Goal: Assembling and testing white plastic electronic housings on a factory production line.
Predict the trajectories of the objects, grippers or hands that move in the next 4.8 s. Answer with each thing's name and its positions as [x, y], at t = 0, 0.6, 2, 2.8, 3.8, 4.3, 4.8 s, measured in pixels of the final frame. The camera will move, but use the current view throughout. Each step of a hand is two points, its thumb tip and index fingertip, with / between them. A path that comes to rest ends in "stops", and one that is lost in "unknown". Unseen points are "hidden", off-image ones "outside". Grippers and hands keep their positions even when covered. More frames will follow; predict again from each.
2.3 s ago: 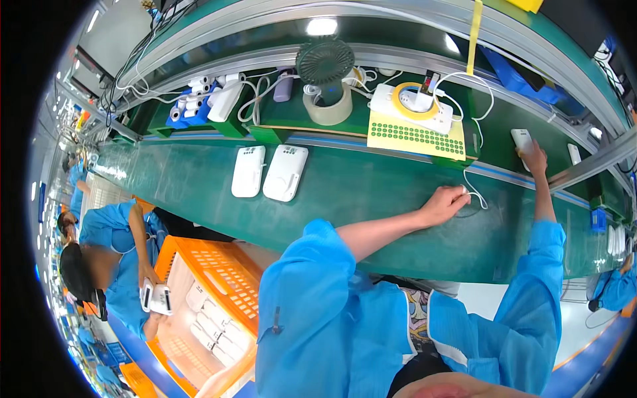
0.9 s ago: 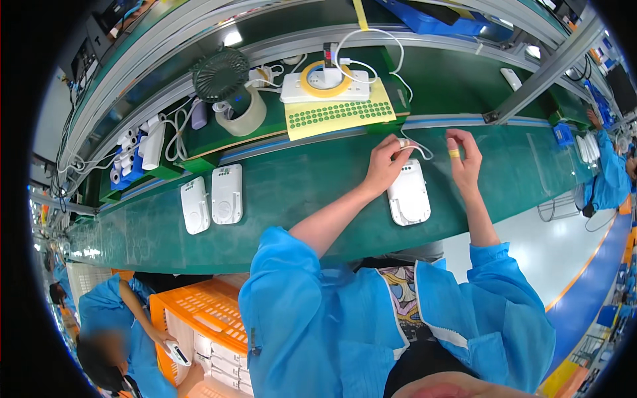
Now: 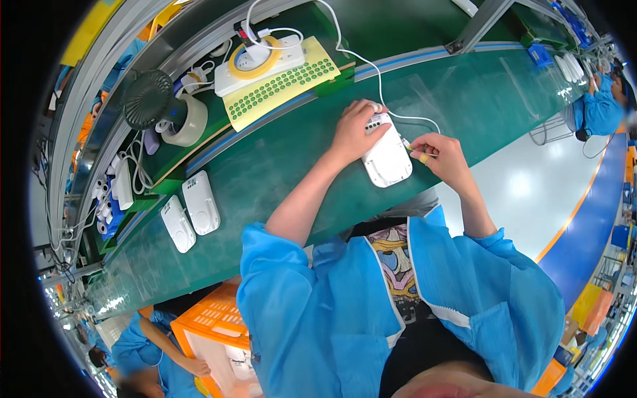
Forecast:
white plastic housing: [385, 151] [384, 151] [370, 151] [372, 151] [365, 150] [358, 150] [277, 164]
white charging cable: [385, 107] [384, 107] [377, 87] [376, 95] [374, 102] [357, 101] [357, 87]
left hand: [387, 128]/[383, 113] [386, 128]/[384, 113] [303, 89]/[298, 79] [351, 123]/[350, 120] [375, 152]/[377, 137] [366, 151]/[369, 137] [286, 161]/[286, 152]
right hand: [416, 156]/[416, 147] [408, 156]/[409, 150] [395, 155]/[401, 154] [393, 156]/[399, 154] [374, 187]/[383, 161] [363, 184]/[370, 156] [372, 146]/[375, 124]

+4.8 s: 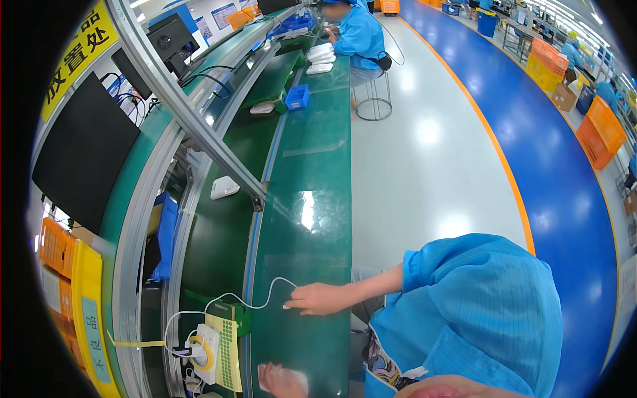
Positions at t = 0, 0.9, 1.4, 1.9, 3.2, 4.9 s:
white plastic housing: [283, 380] hidden hidden hidden outside outside
white plastic housing: [225, 187] [225, 187] [225, 187] [225, 187] [225, 187] [274, 259]
left hand: [285, 373]/[279, 369] [277, 370]/[269, 364] [295, 315]/[291, 311] [299, 316]/[295, 314] [300, 313]/[298, 314] [271, 320]/[273, 317]
right hand: [303, 318]/[287, 308] [304, 317]/[286, 307] [303, 316]/[295, 311] [303, 315]/[299, 311] [292, 280]/[281, 272] [294, 260]/[281, 236]

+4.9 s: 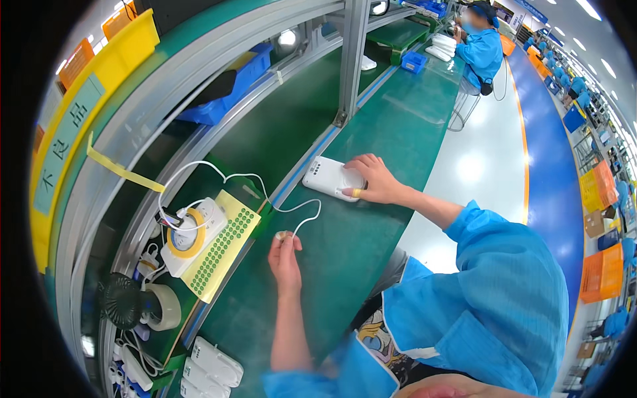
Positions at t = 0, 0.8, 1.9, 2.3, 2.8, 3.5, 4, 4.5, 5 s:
white plastic housing: [333, 178] [327, 199] [327, 199] [327, 199] [327, 199] [327, 199] [318, 204] [319, 205] [316, 219]
white charging cable: [278, 209] [277, 207] [286, 205] [289, 201] [284, 197] [284, 210] [278, 172] [288, 190] [284, 205]
left hand: [288, 238]/[292, 236] [303, 252]/[306, 251] [324, 226]/[321, 226] [329, 220]/[326, 219] [318, 211]/[317, 209] [299, 213]/[295, 210] [316, 230]/[301, 214] [344, 241]/[320, 209] [342, 245]/[321, 226]
right hand: [345, 192]/[344, 163] [304, 173]/[303, 171] [305, 166]/[305, 164] [309, 161]/[307, 163] [309, 157]/[303, 158] [301, 206]/[290, 200] [326, 167]/[321, 164] [361, 196]/[358, 193] [340, 210]/[345, 206]

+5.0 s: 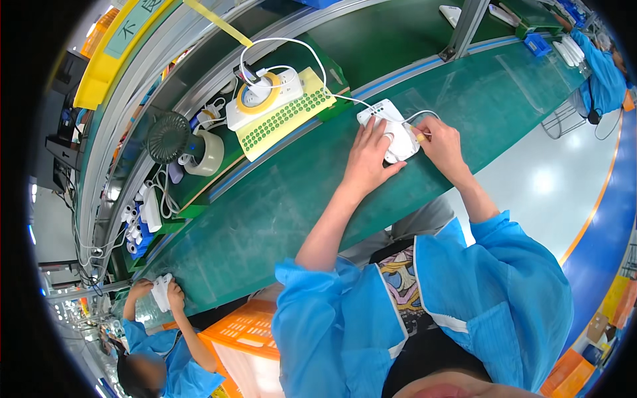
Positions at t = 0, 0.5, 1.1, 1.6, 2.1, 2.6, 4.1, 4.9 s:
white plastic housing: [389, 130] [385, 136] [368, 166] [368, 166] [370, 168] [363, 169] [224, 228] [224, 228]
white plastic housing: [450, 15] [450, 15] [450, 15] [450, 15] [450, 15] [450, 15] [450, 15] [400, 41]
white charging cable: [364, 103] [362, 103] [361, 114] [369, 123] [366, 125] [362, 131] [357, 125] [359, 118]
left hand: [401, 165]/[390, 137] [398, 169]/[386, 146] [307, 111]/[304, 105] [324, 127]/[319, 126] [349, 145]/[345, 144] [351, 154]/[347, 138] [390, 151]/[385, 139] [372, 126]/[369, 128]
right hand: [415, 132]/[421, 131] [409, 136]/[412, 133] [392, 162]/[396, 159] [396, 166]/[398, 162] [398, 183]/[394, 164] [383, 200]/[380, 164] [396, 77]/[396, 59] [408, 70]/[411, 41]

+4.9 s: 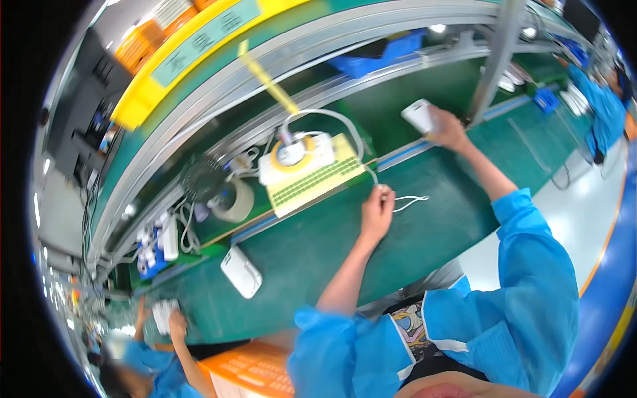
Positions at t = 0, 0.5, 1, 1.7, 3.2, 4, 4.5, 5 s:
white plastic housing: [421, 117] [403, 191] stops
white plastic housing: hidden [505, 84] [505, 84] [505, 84] [505, 84] [505, 84] [505, 84] [467, 86]
white charging cable: [378, 185] [379, 193] [376, 199] [378, 195] [379, 196] [380, 197] [377, 198] [377, 203]
left hand: [389, 193]/[386, 195] [375, 192]/[372, 210] [371, 194]/[363, 215] [379, 194]/[373, 212] [394, 204]/[380, 216] [396, 205]/[383, 215] [394, 209]/[382, 219] [396, 212]/[385, 222]
right hand: [424, 137]/[428, 108] [413, 150]/[417, 129] [390, 159]/[391, 152] [395, 151]/[395, 143] [392, 161]/[391, 155] [393, 162]/[392, 155] [484, 127]/[481, 122] [465, 97]/[466, 84]

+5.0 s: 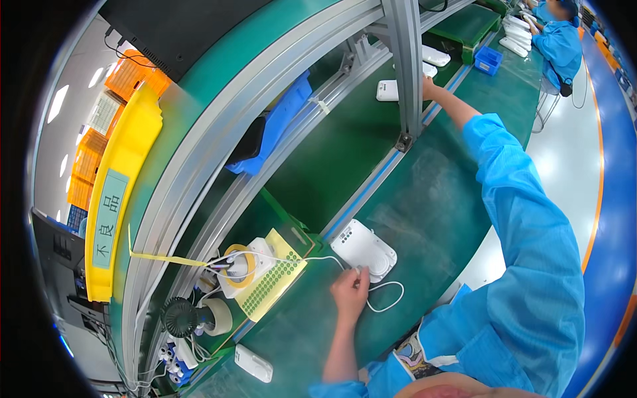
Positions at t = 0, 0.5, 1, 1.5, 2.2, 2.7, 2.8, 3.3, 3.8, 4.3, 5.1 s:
white plastic housing: [363, 250] [363, 250] [363, 250] [363, 250] [363, 250] [359, 244] [358, 249] [335, 301] [337, 313] [330, 328] [346, 321]
white plastic housing: [398, 91] [421, 60] [446, 108] [392, 263] [392, 263] [392, 263] [392, 263] [364, 293] [350, 292] stops
white plastic housing: [426, 70] [440, 53] [445, 106] [400, 211] stops
white plastic housing: [435, 56] [435, 56] [435, 56] [435, 56] [422, 57] [457, 134] [444, 163] [432, 191] stops
white charging cable: [343, 267] [347, 265] [343, 266] [343, 268] [347, 268] [345, 262] [344, 266] [312, 304] [303, 303] [306, 316] [348, 253]
left hand: [366, 269]/[359, 282] [368, 270]/[361, 282] [371, 266]/[363, 280] [369, 271]/[361, 283] [378, 270]/[370, 283] [377, 262]/[366, 244] [375, 263]/[367, 247] [346, 308]/[342, 298] [348, 319]/[340, 311] [350, 330]/[344, 325] [378, 333]/[348, 313]
right hand: [404, 97]/[401, 81] [415, 80]/[418, 57] [458, 125]/[462, 92] [429, 182]/[432, 139] [427, 70]/[432, 57] [464, 145]/[468, 120] [459, 176]/[462, 144] [391, 258]/[387, 246] [368, 298]/[360, 281] [377, 338]/[370, 332] [373, 310]/[375, 306]

